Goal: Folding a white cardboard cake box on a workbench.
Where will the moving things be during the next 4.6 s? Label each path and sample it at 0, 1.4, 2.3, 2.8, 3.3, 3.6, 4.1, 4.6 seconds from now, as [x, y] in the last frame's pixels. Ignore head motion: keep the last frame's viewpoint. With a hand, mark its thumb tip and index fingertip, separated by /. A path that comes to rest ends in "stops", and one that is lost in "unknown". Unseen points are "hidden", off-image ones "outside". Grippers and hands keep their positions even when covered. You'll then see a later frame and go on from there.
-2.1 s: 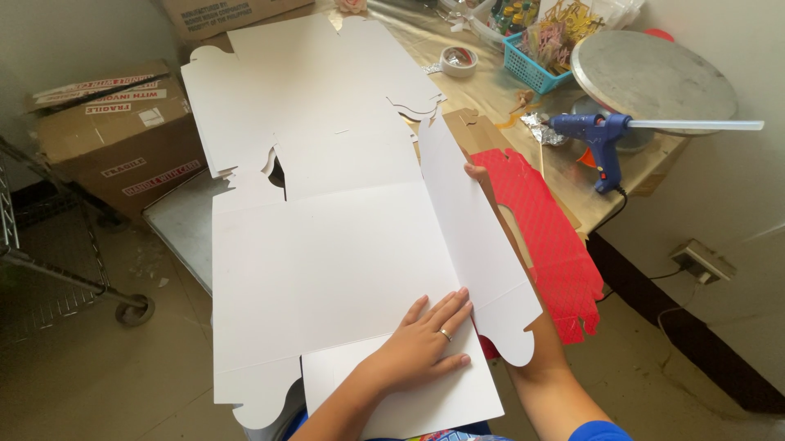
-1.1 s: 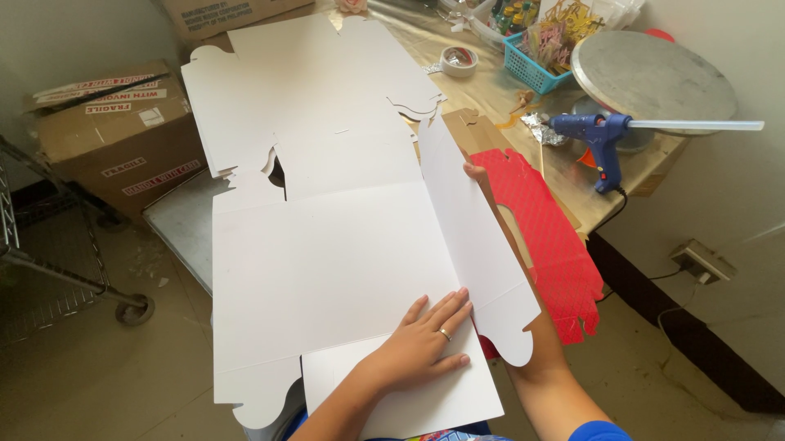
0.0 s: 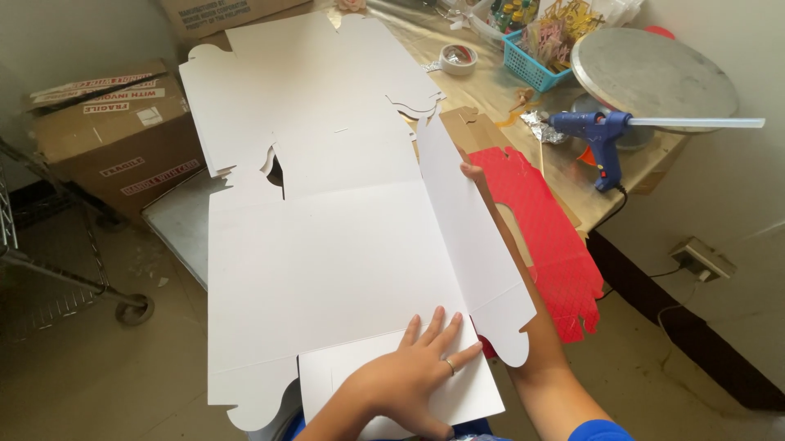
left hand: [439, 440]/[476, 342] outside/[497, 363] outside/[498, 365] [477, 427]/[492, 343] [476, 401]/[484, 334] [473, 400]/[486, 336] [469, 401]/[482, 342] [467, 400]/[478, 342]
right hand: [503, 289]/[482, 244] [451, 169]/[435, 147] [476, 171]/[455, 156] [492, 178]/[470, 164] [483, 177]/[462, 155] [499, 165]/[482, 147] [545, 339]/[532, 282] [498, 348]/[490, 261]

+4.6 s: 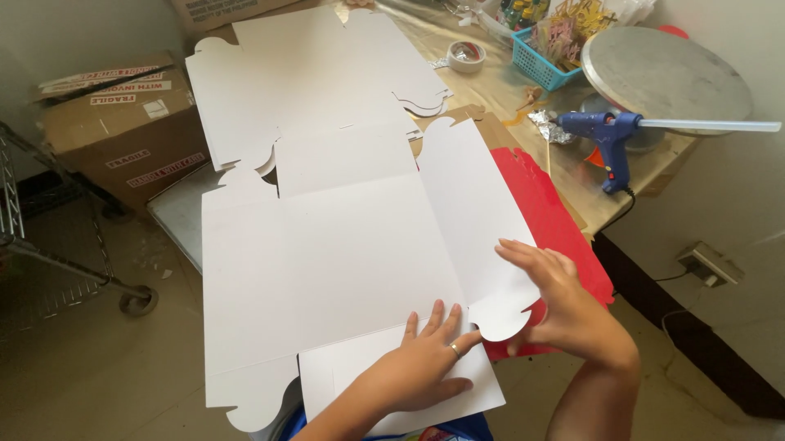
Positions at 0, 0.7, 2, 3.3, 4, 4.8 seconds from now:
left hand: [470, 389]/[482, 332] [468, 382]/[474, 324] [460, 364]/[463, 312] stops
right hand: [502, 338]/[496, 252] [502, 271]/[525, 254] [429, 225]/[441, 180] [461, 241]/[472, 266] [462, 239]/[474, 265] [455, 256]/[464, 283]

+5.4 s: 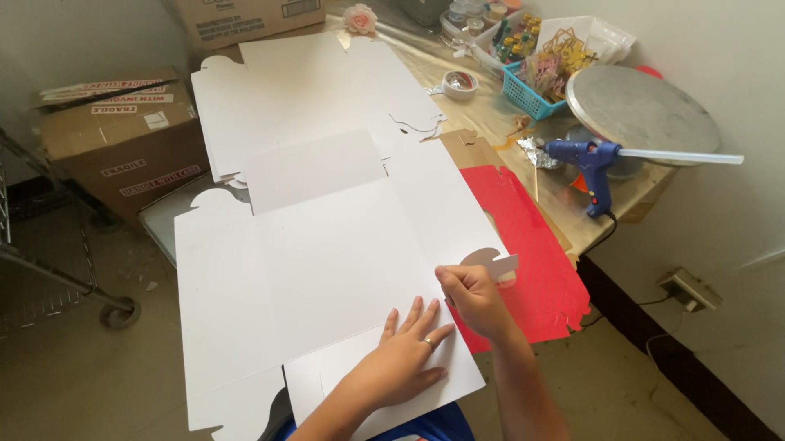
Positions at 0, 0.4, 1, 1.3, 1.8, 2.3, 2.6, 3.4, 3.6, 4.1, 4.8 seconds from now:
right hand: [442, 269]/[456, 297] [419, 259]/[428, 282] [451, 264]/[463, 292] [427, 259]/[436, 282] [420, 269]/[435, 290] [423, 266]/[434, 288] [425, 265]/[435, 288] [423, 265]/[435, 287] [421, 265]/[433, 288] [419, 266]/[433, 288] [471, 262]/[477, 290]

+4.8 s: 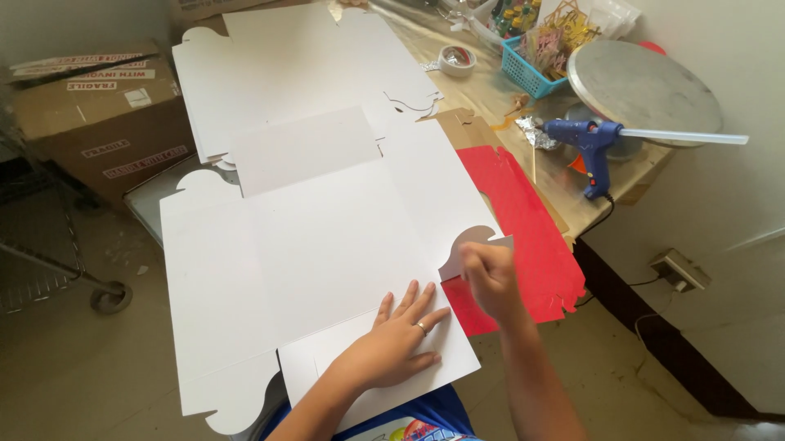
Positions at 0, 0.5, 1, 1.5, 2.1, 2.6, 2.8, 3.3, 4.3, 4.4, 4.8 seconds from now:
right hand: [467, 246]/[473, 274] [440, 238]/[446, 260] [487, 222]/[487, 250] [490, 217]/[485, 244] [493, 215]/[484, 229] [489, 217]/[489, 238] [471, 232]/[471, 251] stops

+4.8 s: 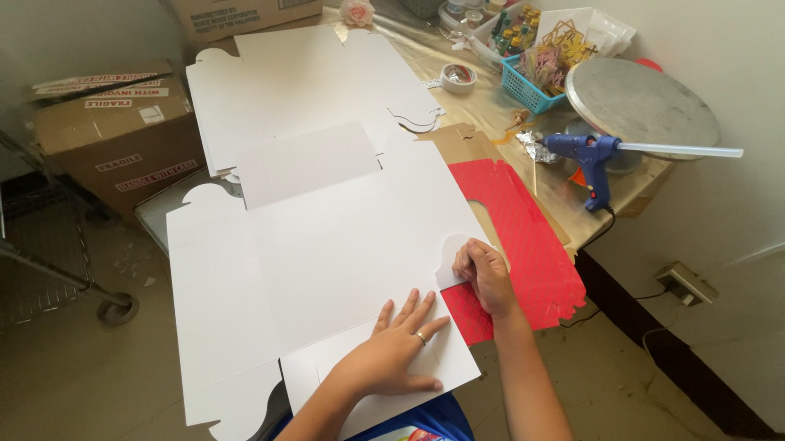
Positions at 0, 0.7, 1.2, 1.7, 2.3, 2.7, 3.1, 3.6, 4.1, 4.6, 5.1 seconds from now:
left hand: [437, 387]/[444, 320] [416, 420]/[441, 318] stops

